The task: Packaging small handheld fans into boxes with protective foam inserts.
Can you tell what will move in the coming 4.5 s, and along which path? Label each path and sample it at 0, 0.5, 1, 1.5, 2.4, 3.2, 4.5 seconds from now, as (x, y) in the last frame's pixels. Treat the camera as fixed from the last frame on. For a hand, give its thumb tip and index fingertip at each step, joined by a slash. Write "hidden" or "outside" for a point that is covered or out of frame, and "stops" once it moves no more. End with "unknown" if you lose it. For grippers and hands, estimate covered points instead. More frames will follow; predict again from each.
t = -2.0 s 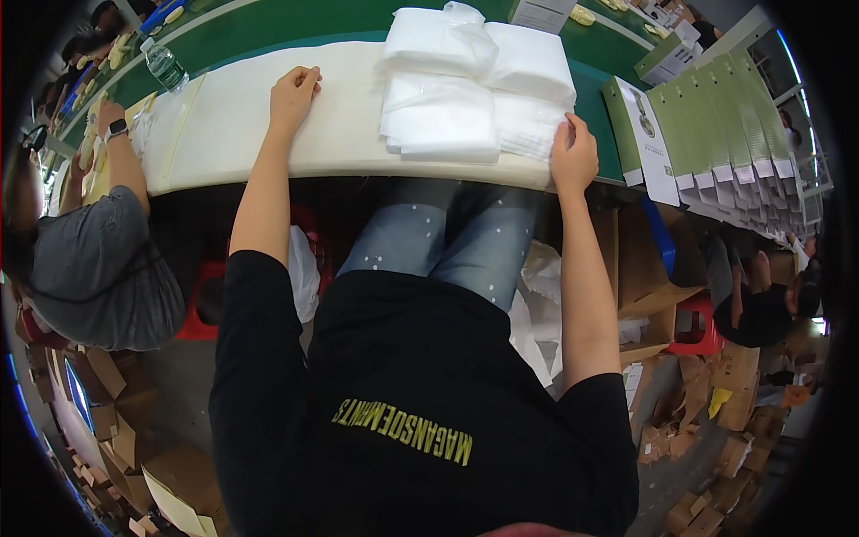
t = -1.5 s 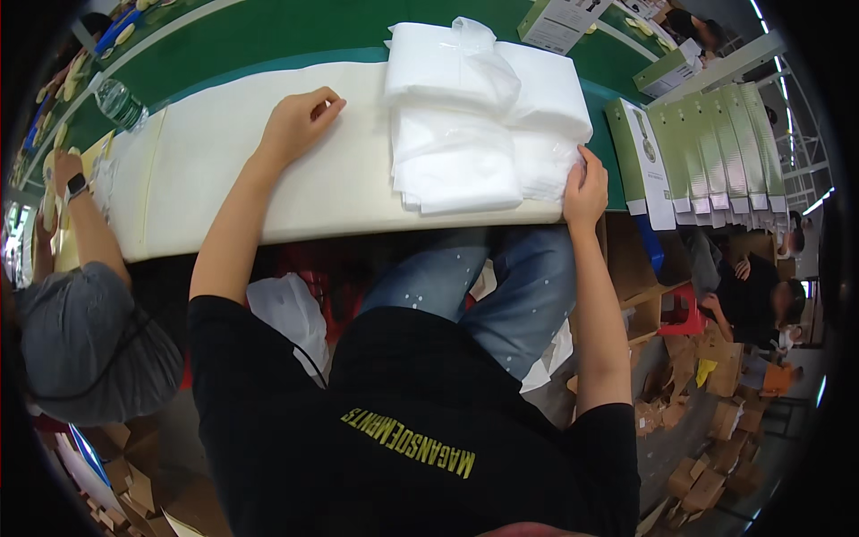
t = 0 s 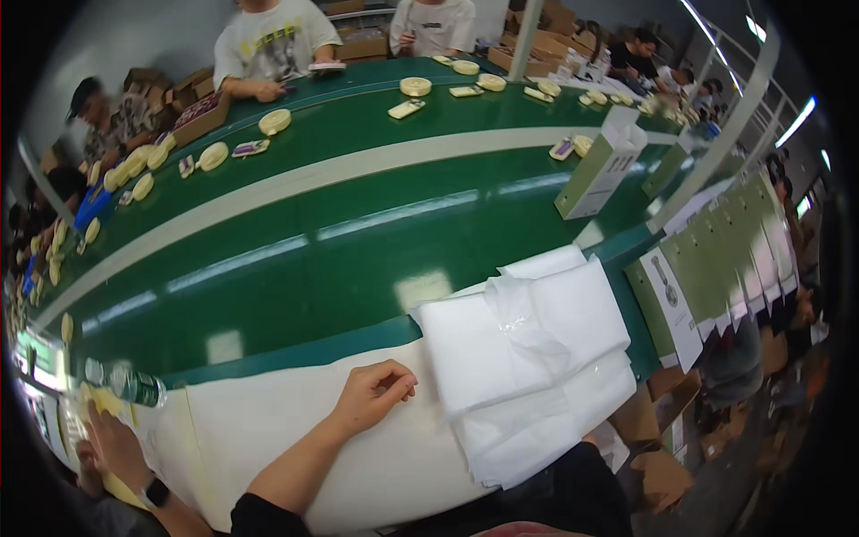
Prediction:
cream handheld fan: hidden (211, 434) (211, 434) (213, 428) (189, 383) (233, 390) (441, 514)
left hand: (413, 379)/(412, 386) (394, 376)/(400, 378) (385, 342)/(387, 345) (251, 422)/(224, 416) (221, 400)/(186, 389) (255, 423)/(222, 407) (445, 532)/(443, 515)
right hand: (578, 322)/(577, 318) (547, 343)/(548, 338) (551, 320)/(551, 312) (554, 396)/(552, 391) (610, 357)/(614, 338) (612, 352)/(611, 334) (569, 528)/(574, 515)

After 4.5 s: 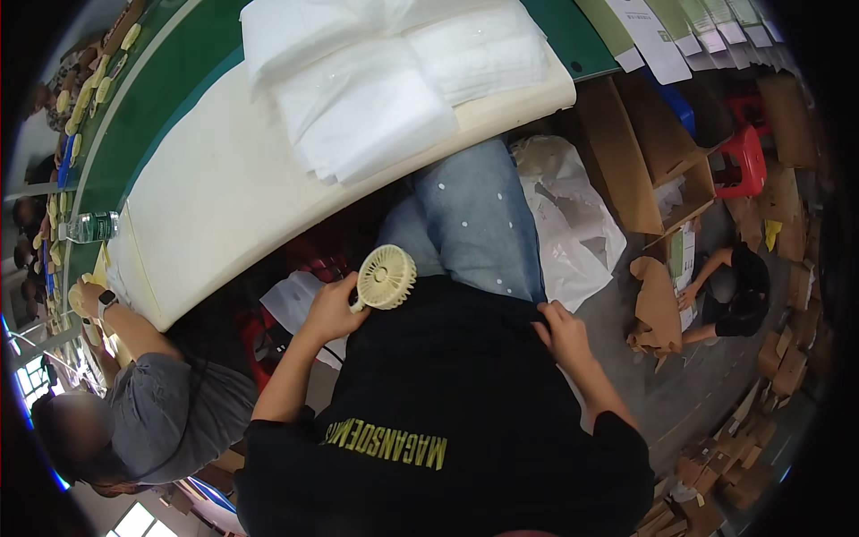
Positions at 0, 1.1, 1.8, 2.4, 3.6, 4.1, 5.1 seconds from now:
cream handheld fan: (378, 285) (553, 167) (402, 110) (465, 18) (714, 112) hidden hidden
white foam sleeve: hidden (362, 104) (342, 98) (458, 22) (724, 109) hidden hidden
green and white fan box: (636, 30) (636, 30) (636, 30) (636, 30) outside hidden hidden
left hand: (367, 302)/(363, 278) (408, 139)/(401, 123) (332, 58)/(345, 57) (416, 100)/(403, 62) outside unknown
right hand: (537, 325)/(542, 305) (568, 215)/(522, 177) (410, 147)/(404, 92) (472, 133)/(484, 80) (748, 87)/(767, 60) unknown

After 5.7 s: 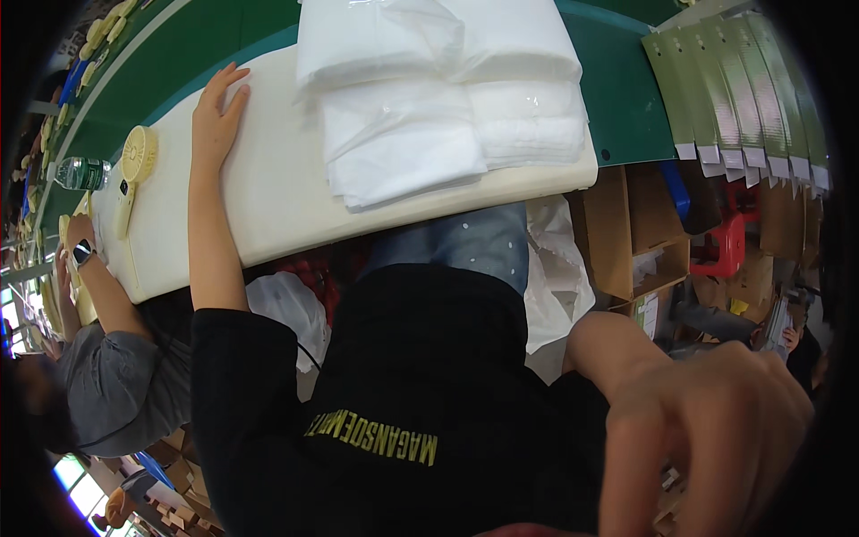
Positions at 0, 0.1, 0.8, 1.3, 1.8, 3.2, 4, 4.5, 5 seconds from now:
cream handheld fan: (133, 172) (133, 172) (133, 172) (133, 172) (133, 172) (133, 172) (138, 177) (520, 233) (496, 227)
white foam sleeve: hidden hidden hidden hidden hidden hidden hidden (416, 146) (395, 133)
left hand: (238, 86)/(242, 71) (243, 88)/(246, 71) (242, 85)/(249, 72) (230, 83)/(238, 72) (246, 78)/(251, 67) (270, 103)/(272, 89) (144, 196)/(120, 195) (451, 265)/(438, 214) (409, 147)/(407, 149)
right hand: (717, 514)/(736, 495) outside outside (483, 525)/(489, 517) (363, 304)/(351, 303) (355, 295)/(348, 286) (350, 295)/(345, 288) (455, 274)/(484, 201) (513, 263)/(477, 205)

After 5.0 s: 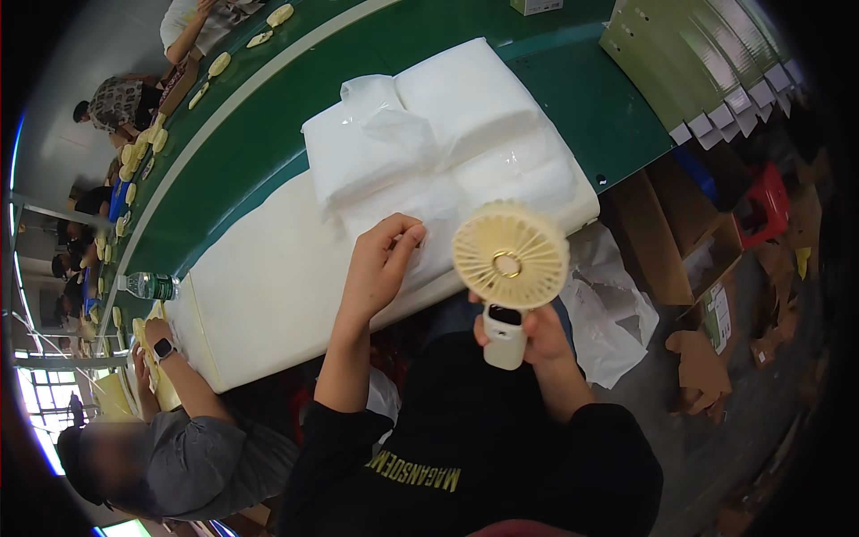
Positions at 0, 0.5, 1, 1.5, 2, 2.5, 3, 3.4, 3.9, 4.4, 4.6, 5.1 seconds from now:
cream handheld fan: (507, 282) (443, 208) (416, 154) (778, 148) hidden (643, 180) (654, 180) (675, 204) (768, 70) hidden hidden hidden
white foam sleeve: (403, 228) (426, 209) (438, 156) (777, 149) hidden (641, 183) (652, 183) (681, 203) hidden outside outside outside
green and white fan box: hidden hidden hidden hidden hidden (656, 57) (650, 46) (665, 62) (645, 112) outside outside outside
left hand: (420, 235)/(420, 237) (436, 262)/(440, 260) (452, 269)/(420, 215) (484, 315)/(485, 323) (622, 186)/(654, 118) (614, 121)/(571, 58) (618, 84)/(594, 58) (610, 138)/(623, 85) (622, 34)/(622, 21) outside outside outside
right hand: (525, 309)/(488, 267) (467, 249)/(479, 185) (509, 281)/(532, 259) unknown

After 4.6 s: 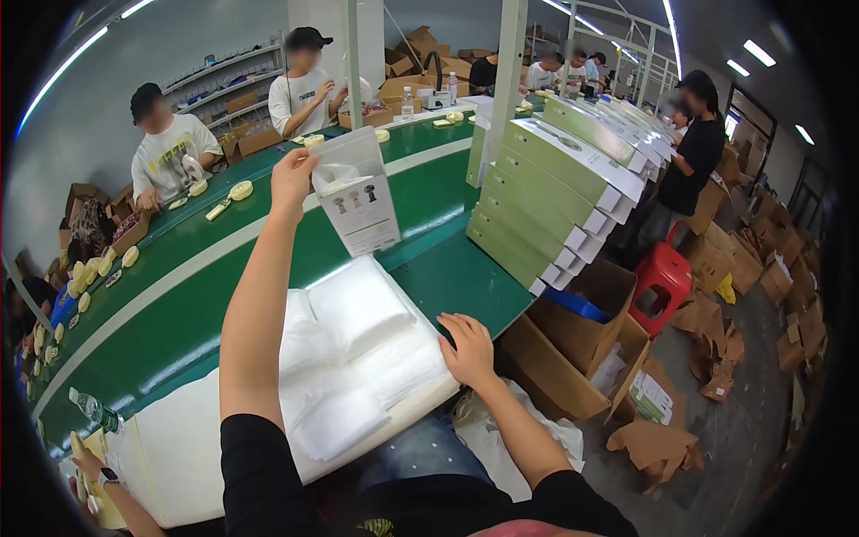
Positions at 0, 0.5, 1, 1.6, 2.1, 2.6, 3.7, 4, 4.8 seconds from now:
white foam sleeve: (341, 176) (340, 175) (285, 192) hidden hidden hidden hidden hidden hidden
green and white fan box: (356, 197) (343, 208) (314, 198) stops
left hand: (315, 154)/(316, 154) (311, 167)/(301, 165) (213, 457)/(235, 421) (132, 474)/(129, 489) (140, 443)/(141, 458) (146, 450)/(161, 469) (165, 460)/(159, 469) (169, 441)/(169, 431) (162, 438)/(186, 423)
right hand: (444, 341)/(444, 321) (452, 337)/(446, 326) (460, 307)/(447, 300) (378, 394)/(307, 392) (313, 318)/(252, 348) (300, 329)/(300, 413) (317, 308)/(281, 379) (322, 299)/(288, 377) (328, 314)/(299, 389)

